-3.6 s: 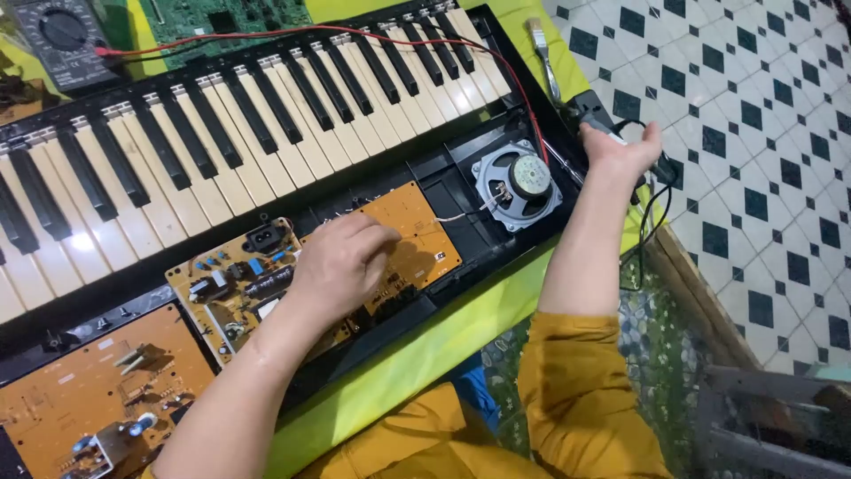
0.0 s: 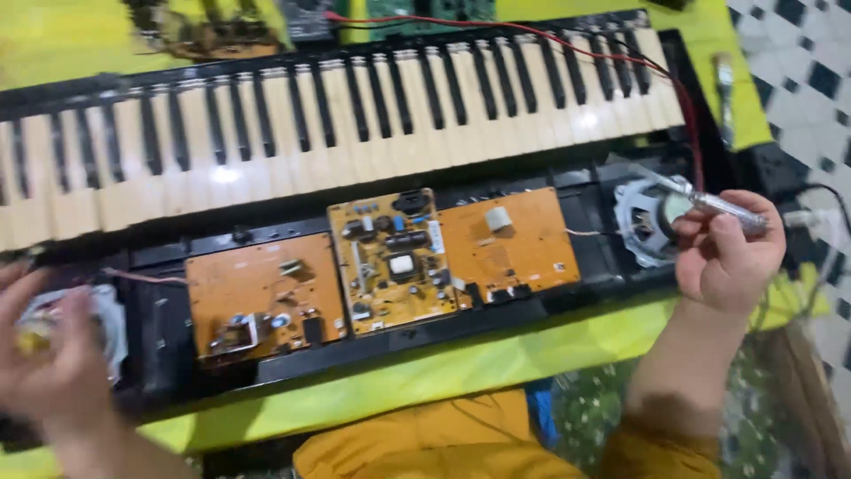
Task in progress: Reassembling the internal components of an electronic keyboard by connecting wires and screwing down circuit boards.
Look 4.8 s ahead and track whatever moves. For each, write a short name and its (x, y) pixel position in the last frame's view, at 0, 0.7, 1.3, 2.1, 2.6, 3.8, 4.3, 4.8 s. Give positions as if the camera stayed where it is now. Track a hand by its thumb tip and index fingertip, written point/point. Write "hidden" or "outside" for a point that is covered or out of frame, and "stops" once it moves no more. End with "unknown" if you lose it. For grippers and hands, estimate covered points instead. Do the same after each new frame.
clear-handled tester screwdriver: (698, 197) (523, 148) (548, 157) (570, 157) (571, 156) (580, 154) (576, 156) (585, 152)
right hand: (719, 218)/(726, 203) (528, 124)/(530, 126) (549, 142)/(548, 139) (570, 136)/(570, 138) (559, 144)/(560, 147) (573, 141)/(573, 139) (562, 148)/(563, 146) (575, 142)/(577, 141)

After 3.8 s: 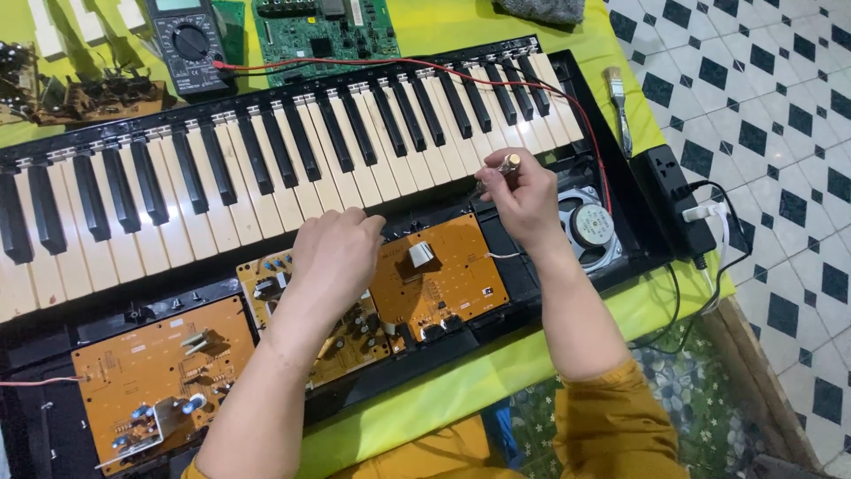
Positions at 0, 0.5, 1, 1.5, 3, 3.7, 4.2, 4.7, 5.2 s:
clear-handled tester screwdriver: (497, 177) (495, 178) (502, 175) (498, 177) (639, 206) (644, 259) (650, 262) (629, 267) (648, 279)
left hand: (374, 235)/(377, 228) (374, 240)/(374, 232) (375, 239)/(376, 229) (376, 241)/(378, 228) (458, 200)/(464, 212) (461, 202)/(465, 216) (464, 201)/(468, 218) (478, 209)/(483, 215) (459, 218)/(468, 220)
right hand: (487, 167)/(488, 164) (478, 173)/(480, 171) (489, 167)/(492, 165) (486, 169)/(489, 166) (649, 188)/(655, 192) (674, 265)/(679, 269) (681, 267)/(687, 269) (633, 269)/(638, 271) (653, 265)/(649, 270)

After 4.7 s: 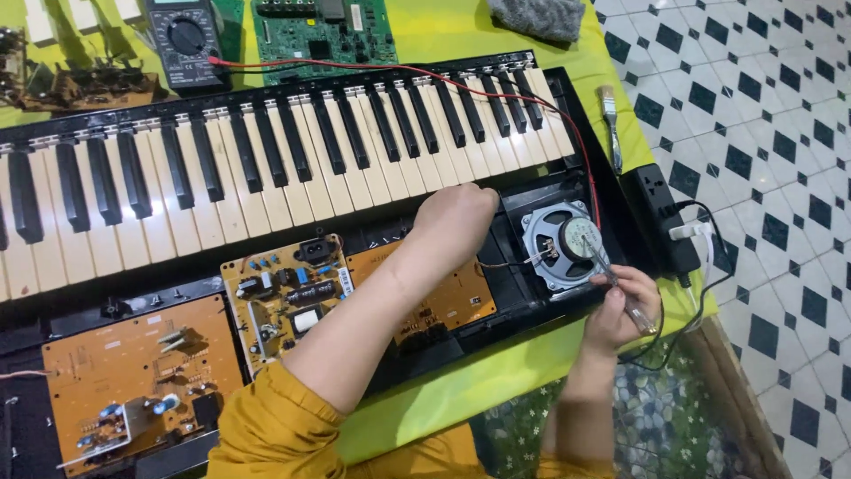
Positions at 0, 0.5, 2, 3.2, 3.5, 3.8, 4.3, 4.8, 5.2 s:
clear-handled tester screwdriver: (616, 282) (633, 295) (520, 230) (532, 236) (530, 236) (522, 229) (520, 216) (548, 224) (538, 234)
left hand: (469, 218)/(474, 224) (450, 225)/(459, 228) (457, 224)/(471, 212) (459, 225)/(459, 223) (458, 223)/(459, 227) (456, 227)/(458, 226) (459, 228)/(459, 224) (457, 226)/(473, 212) (459, 221)/(476, 212)
right hand: (620, 284)/(624, 286) (639, 281)/(635, 286) (514, 219)/(512, 218) (526, 222)/(526, 221) (523, 224)/(523, 222) (508, 220)/(506, 218) (505, 207)/(502, 207) (531, 214)/(531, 216) (518, 224)/(520, 224)

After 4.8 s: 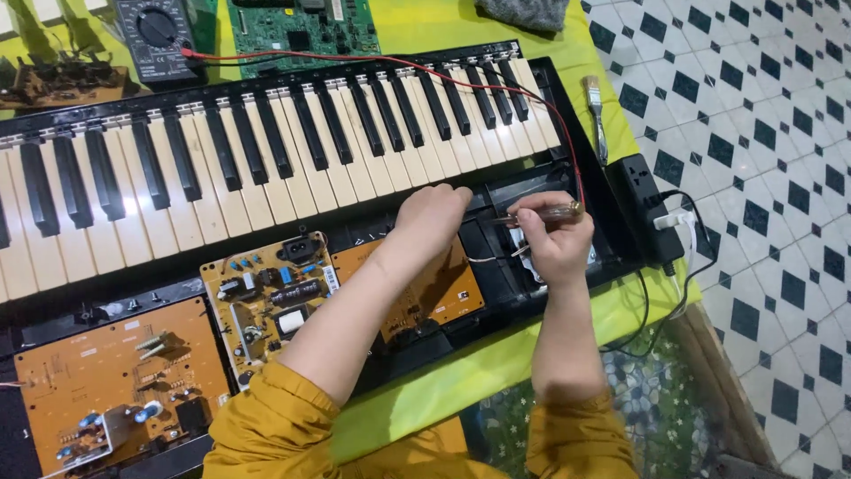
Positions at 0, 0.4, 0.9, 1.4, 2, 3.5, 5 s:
clear-handled tester screwdriver: (535, 216) (524, 225) (513, 222) (516, 224) (511, 229) (524, 223) (506, 220)
left hand: (444, 219)/(460, 205) (446, 214)/(463, 205) (454, 216)/(470, 199) (460, 207)/(462, 195) (462, 210)/(465, 193) (434, 220)/(449, 215) (450, 217)/(457, 218)
right hand: (517, 206)/(517, 208) (505, 216)/(506, 216) (494, 218)/(494, 215) (496, 219)/(499, 215) (491, 228)/(494, 225) (513, 216)/(519, 214) (487, 214)/(491, 212)

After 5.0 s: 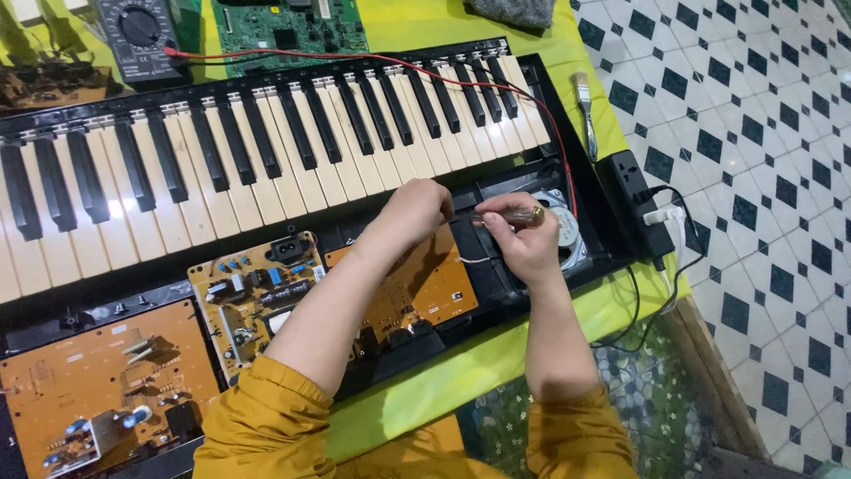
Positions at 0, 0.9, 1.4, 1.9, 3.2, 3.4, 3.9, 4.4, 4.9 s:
clear-handled tester screwdriver: (497, 217) (497, 209) (492, 212) (486, 210) (472, 196) (463, 192) (477, 191) (477, 191) (474, 197)
left hand: (443, 215)/(450, 216) (443, 218)/(441, 221) (441, 217)/(441, 219) (444, 219)/(444, 218) (448, 218)/(450, 216) (448, 220)/(450, 217) (468, 212)/(465, 200) (467, 216)/(471, 209) (470, 215)/(475, 208)
right hand: (479, 211)/(482, 209) (482, 205)/(482, 205) (477, 207)/(477, 208) (470, 205)/(472, 202) (445, 197)/(463, 196) (451, 200)/(467, 170) (463, 191)/(479, 171) (466, 185)/(478, 182) (474, 189)/(474, 181)

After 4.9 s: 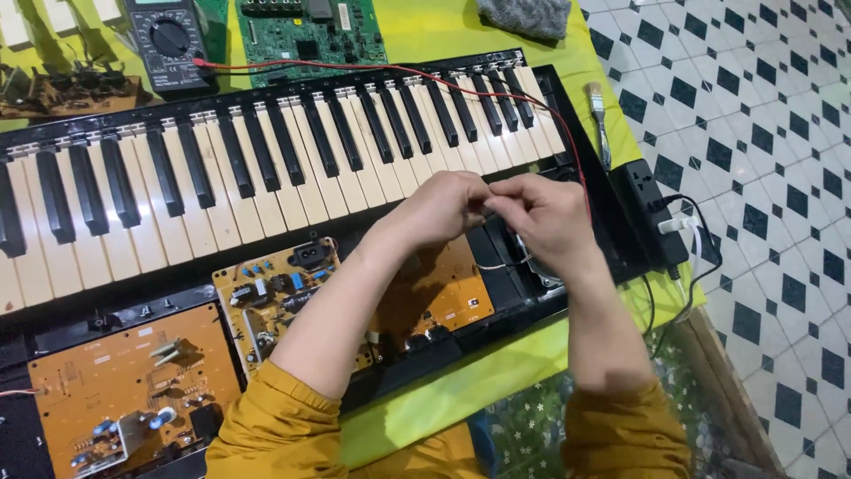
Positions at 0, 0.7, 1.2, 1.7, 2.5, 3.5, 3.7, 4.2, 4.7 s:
clear-handled tester screwdriver: (489, 205) (496, 205) (495, 205) (565, 244) (539, 253) (578, 329) (579, 331) (558, 321) (541, 320)
left hand: (485, 223)/(490, 215) (496, 226)/(494, 215) (485, 220)/(493, 201) (450, 201)/(453, 207) (463, 208)/(457, 215) (498, 287)/(492, 294) stops
right hand: (490, 197)/(490, 189) (488, 212)/(489, 178) (505, 194)/(513, 192) (618, 251)/(618, 245) (580, 259)/(581, 252) (641, 331)/(630, 327) (642, 333)/(632, 330) (614, 334)/(600, 321) (583, 330)/(580, 318)

